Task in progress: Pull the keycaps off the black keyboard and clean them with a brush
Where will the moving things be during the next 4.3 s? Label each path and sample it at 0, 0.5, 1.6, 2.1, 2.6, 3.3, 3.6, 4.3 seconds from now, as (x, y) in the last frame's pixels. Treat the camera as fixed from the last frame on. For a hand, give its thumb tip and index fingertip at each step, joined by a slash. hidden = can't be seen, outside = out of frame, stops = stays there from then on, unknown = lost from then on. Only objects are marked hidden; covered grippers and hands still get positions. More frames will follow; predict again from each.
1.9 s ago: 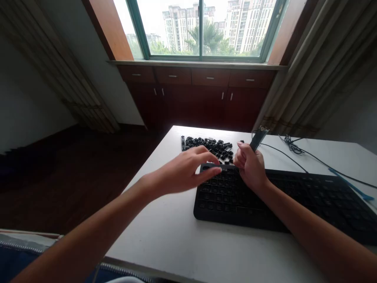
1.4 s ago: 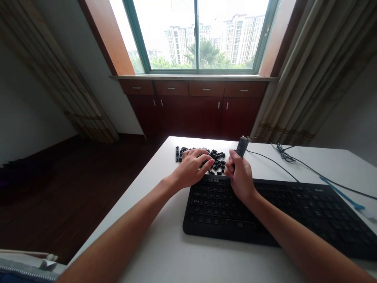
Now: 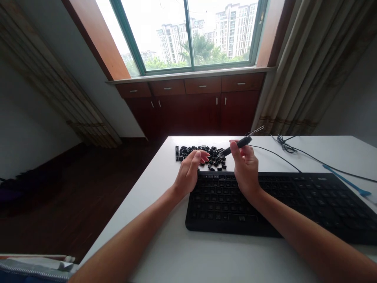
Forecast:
black keycap puller tool: (236, 147) (228, 158) (221, 157) (228, 157) (226, 162) (229, 162) (234, 160) (225, 161)
left hand: (198, 152)/(209, 157) (198, 154)/(214, 160) (213, 160)/(216, 149) (207, 156)/(219, 158) (213, 160)/(222, 171) (223, 182)/(226, 169) (222, 181)/(223, 170) (210, 163)/(212, 159)
right hand: (233, 145)/(231, 146) (222, 146)/(225, 162) (216, 147)/(211, 160) (226, 143)/(226, 161) (214, 151)/(220, 170) (225, 143)/(226, 166) (227, 142)/(230, 164) (218, 151)/(219, 165)

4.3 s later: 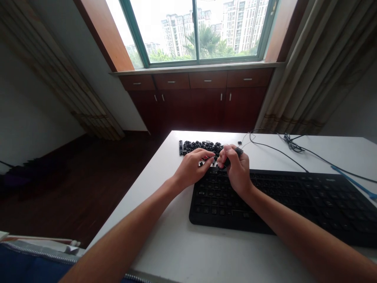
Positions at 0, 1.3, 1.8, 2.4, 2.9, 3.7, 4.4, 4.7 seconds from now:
black keycap puller tool: (232, 157) (229, 158) (232, 156) (224, 147) (225, 154) (232, 162) (239, 155) (241, 154)
left hand: (215, 158)/(216, 155) (213, 151)/(223, 172) (212, 150)/(220, 170) (200, 143)/(221, 157) (200, 144)/(220, 154) (224, 182)/(227, 166) (227, 182)/(227, 167) (225, 184)/(219, 178)
right hand: (225, 146)/(225, 161) (217, 151)/(226, 168) (220, 145)/(228, 162) (205, 140)/(216, 152) (215, 142)/(220, 156) (225, 143)/(230, 166) (237, 134)/(243, 155) (242, 134)/(246, 151)

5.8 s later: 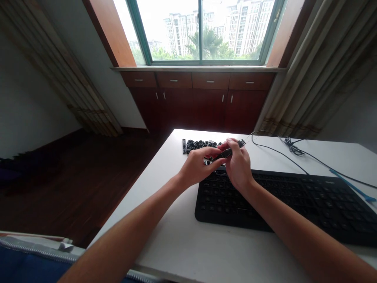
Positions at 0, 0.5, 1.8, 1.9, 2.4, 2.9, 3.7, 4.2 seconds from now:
black keycap puller tool: (229, 151) (231, 153) (232, 154) (235, 154) (241, 153) (240, 153) outside (361, 214)
black keyboard: (283, 203) (283, 203) (283, 203) (283, 203) (283, 203) (283, 203) (287, 200) (251, 202)
left hand: (227, 161)/(225, 152) (209, 142)/(215, 144) (210, 145)/(227, 154) (208, 143)/(226, 155) (211, 165)/(210, 167) (204, 150)/(206, 148) (219, 159)/(206, 163) (190, 160)/(180, 164)
right hand: (230, 139)/(227, 143) (225, 144)/(222, 147) (226, 145)/(224, 152) (229, 145)/(227, 150) (235, 145)/(233, 149) (233, 145)/(232, 147) (370, 201)/outside (342, 205)/(341, 219)

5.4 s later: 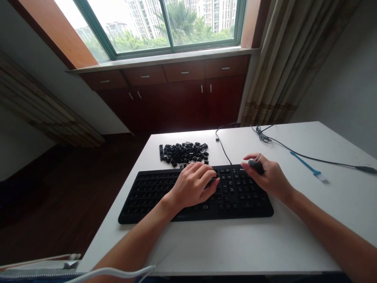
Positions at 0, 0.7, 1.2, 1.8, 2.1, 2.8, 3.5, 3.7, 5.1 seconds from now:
black keycap puller tool: (256, 167) (254, 170) (254, 168) (253, 163) (264, 157) (259, 161) (291, 155) (293, 152) (227, 150)
left hand: (216, 181)/(215, 178) (219, 187)/(220, 179) (221, 188)/(220, 179) (221, 188)/(220, 180) (220, 186)/(221, 180) (220, 186)/(220, 181) (220, 188)/(220, 182) (220, 189)/(221, 182) (223, 186)/(226, 175)
right hand: (244, 167)/(245, 162) (246, 172)/(241, 161) (248, 174)/(245, 164) (247, 169)/(245, 155) (257, 164)/(262, 158) (251, 163)/(256, 149) (281, 150)/(272, 151) (283, 148)/(284, 148) (216, 150)/(221, 158)

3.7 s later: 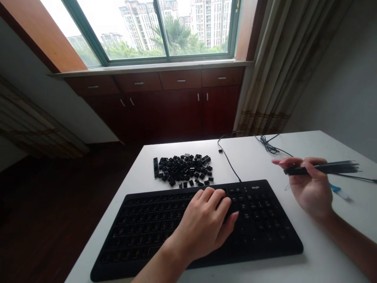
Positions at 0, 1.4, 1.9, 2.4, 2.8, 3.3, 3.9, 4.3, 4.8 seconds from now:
black keycap puller tool: (318, 168) (240, 167) (243, 162) (238, 163) (234, 164) (238, 165) (239, 164) (242, 164) (257, 152)
left hand: (234, 216)/(232, 206) (238, 213)/(238, 196) (239, 214)/(237, 197) (240, 214)/(237, 197) (239, 212)/(238, 197) (240, 214)/(238, 198) (265, 197)/(245, 173) (264, 202)/(240, 179) (257, 203)/(243, 177)
right hand: (303, 163)/(305, 163) (227, 167)/(232, 176) (230, 159)/(235, 169) unknown

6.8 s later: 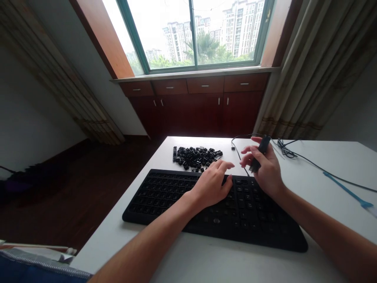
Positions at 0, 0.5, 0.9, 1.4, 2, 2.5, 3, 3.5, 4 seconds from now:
black keycap puller tool: (260, 154) (253, 163) (250, 168) (251, 167) (258, 168) (259, 167) (256, 160) (250, 156) (255, 144)
left hand: (231, 177)/(236, 169) (235, 177)/(238, 170) (236, 177)/(238, 171) (234, 177)/(237, 177) (245, 190)/(246, 162) (233, 194)/(234, 174) (217, 166)/(216, 163) (226, 172)/(230, 170) (232, 179)/(237, 178)
right hand: (252, 147)/(253, 142) (245, 150)/(243, 148) (245, 149)/(249, 165) (241, 152)/(253, 171) (243, 153)/(255, 174) (247, 152)/(259, 172) (249, 145)/(254, 154) (256, 138)/(244, 144) (251, 145)/(250, 135)

